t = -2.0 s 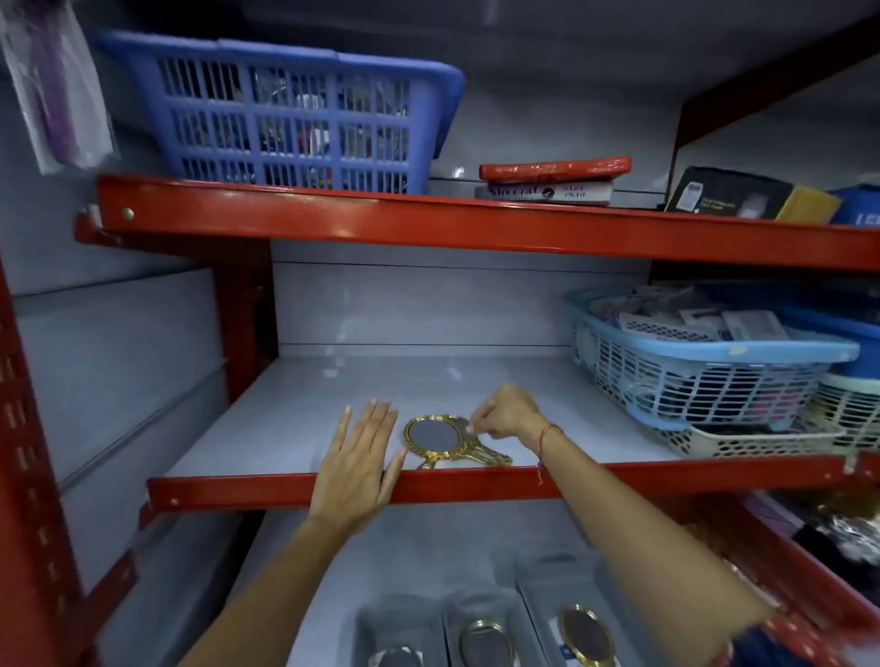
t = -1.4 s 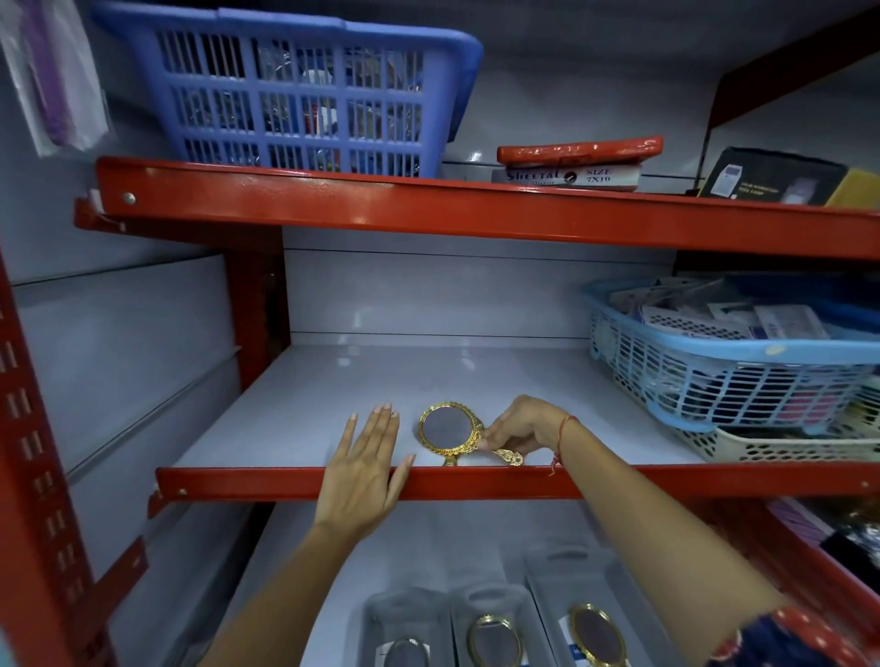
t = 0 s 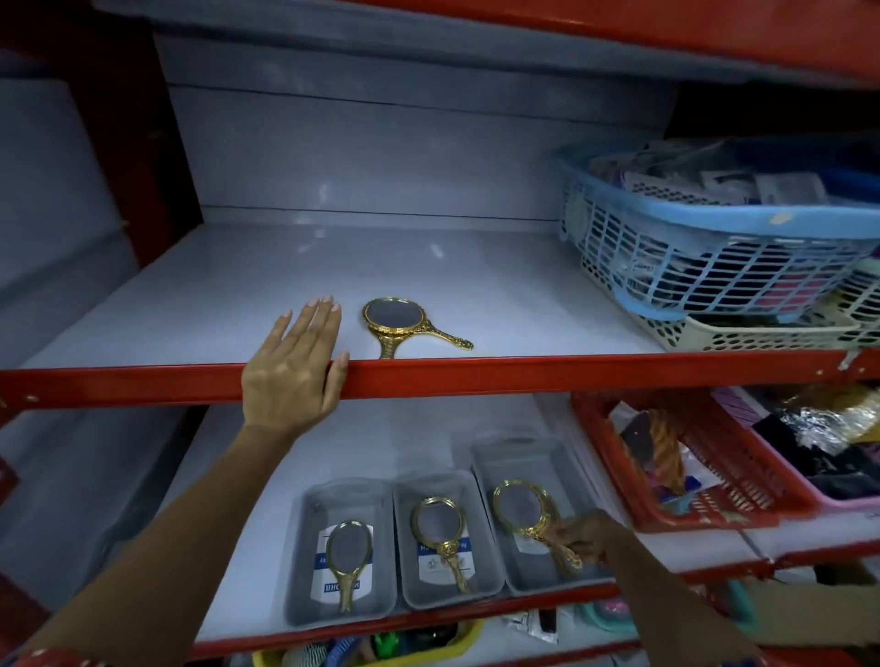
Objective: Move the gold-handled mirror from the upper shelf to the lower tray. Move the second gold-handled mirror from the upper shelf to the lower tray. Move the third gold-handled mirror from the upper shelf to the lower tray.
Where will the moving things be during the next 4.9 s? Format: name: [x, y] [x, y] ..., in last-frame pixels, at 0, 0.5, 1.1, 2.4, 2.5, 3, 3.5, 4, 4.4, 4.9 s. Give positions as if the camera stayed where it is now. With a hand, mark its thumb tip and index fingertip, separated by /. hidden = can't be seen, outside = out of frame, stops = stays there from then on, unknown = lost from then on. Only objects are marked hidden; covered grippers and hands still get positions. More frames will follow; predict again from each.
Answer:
large ornate gold hand mirror: [512, 491] [522, 525] stops
round gold hand mirror: [404, 318] [404, 318] [404, 318] [426, 428] [425, 455] [443, 533] [435, 537] stops
small oval gold hand mirror: [389, 341] [389, 341] [389, 341] [389, 341] [389, 341] [389, 341] [389, 341] [389, 341] [379, 328] [371, 322]

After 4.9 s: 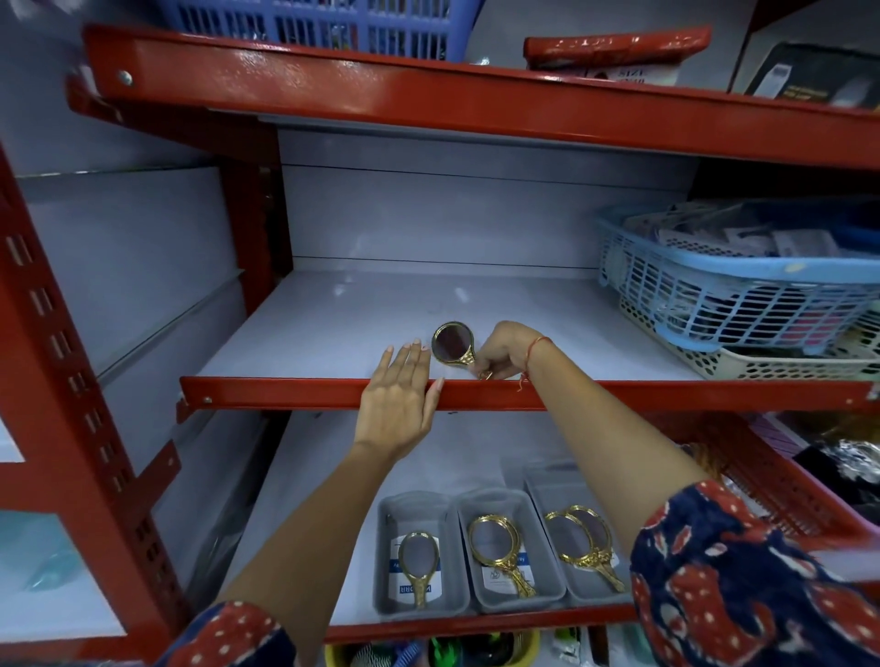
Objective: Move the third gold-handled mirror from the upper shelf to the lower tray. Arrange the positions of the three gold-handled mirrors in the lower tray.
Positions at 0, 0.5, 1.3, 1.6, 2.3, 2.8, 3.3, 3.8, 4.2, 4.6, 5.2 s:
small oval gold hand mirror: [457, 348] [456, 394] [418, 564] [417, 564] [426, 553] [417, 564] stops
left hand: [437, 375]/[419, 358] [418, 463]/[406, 418] [390, 521]/[397, 552] [384, 523]/[396, 559] [407, 513]/[434, 554] [483, 518]/[504, 542] [481, 513]/[493, 545] [483, 508]/[511, 553] [552, 504]/[573, 531] [568, 523]/[565, 550] [565, 522]/[568, 549]
right hand: [483, 372]/[485, 370] [466, 442]/[466, 428] [433, 563]/[434, 564] [427, 572]/[426, 577] [465, 554]/[458, 556] [519, 548]/[516, 554] [518, 549]/[517, 560] [525, 556]/[520, 561] [592, 526]/[591, 535] [608, 556]/[605, 566] [610, 588]/[612, 588]

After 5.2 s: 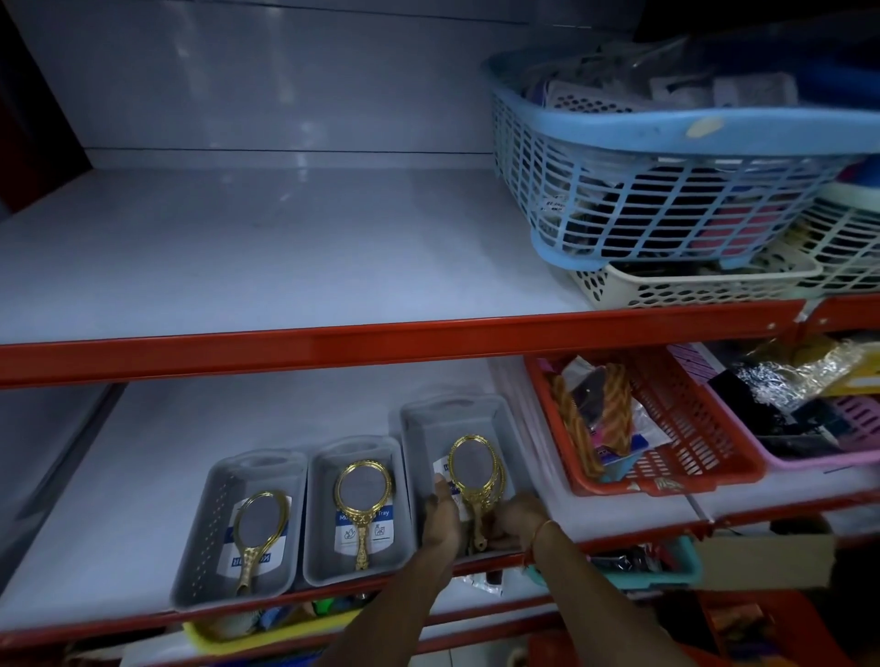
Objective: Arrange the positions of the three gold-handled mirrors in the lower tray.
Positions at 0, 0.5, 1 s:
left hand: [435, 471]/[448, 492] [439, 462]/[468, 488] [431, 466]/[453, 480]
right hand: [484, 534]/[492, 529] [503, 503]/[495, 514] [480, 493]/[476, 488]

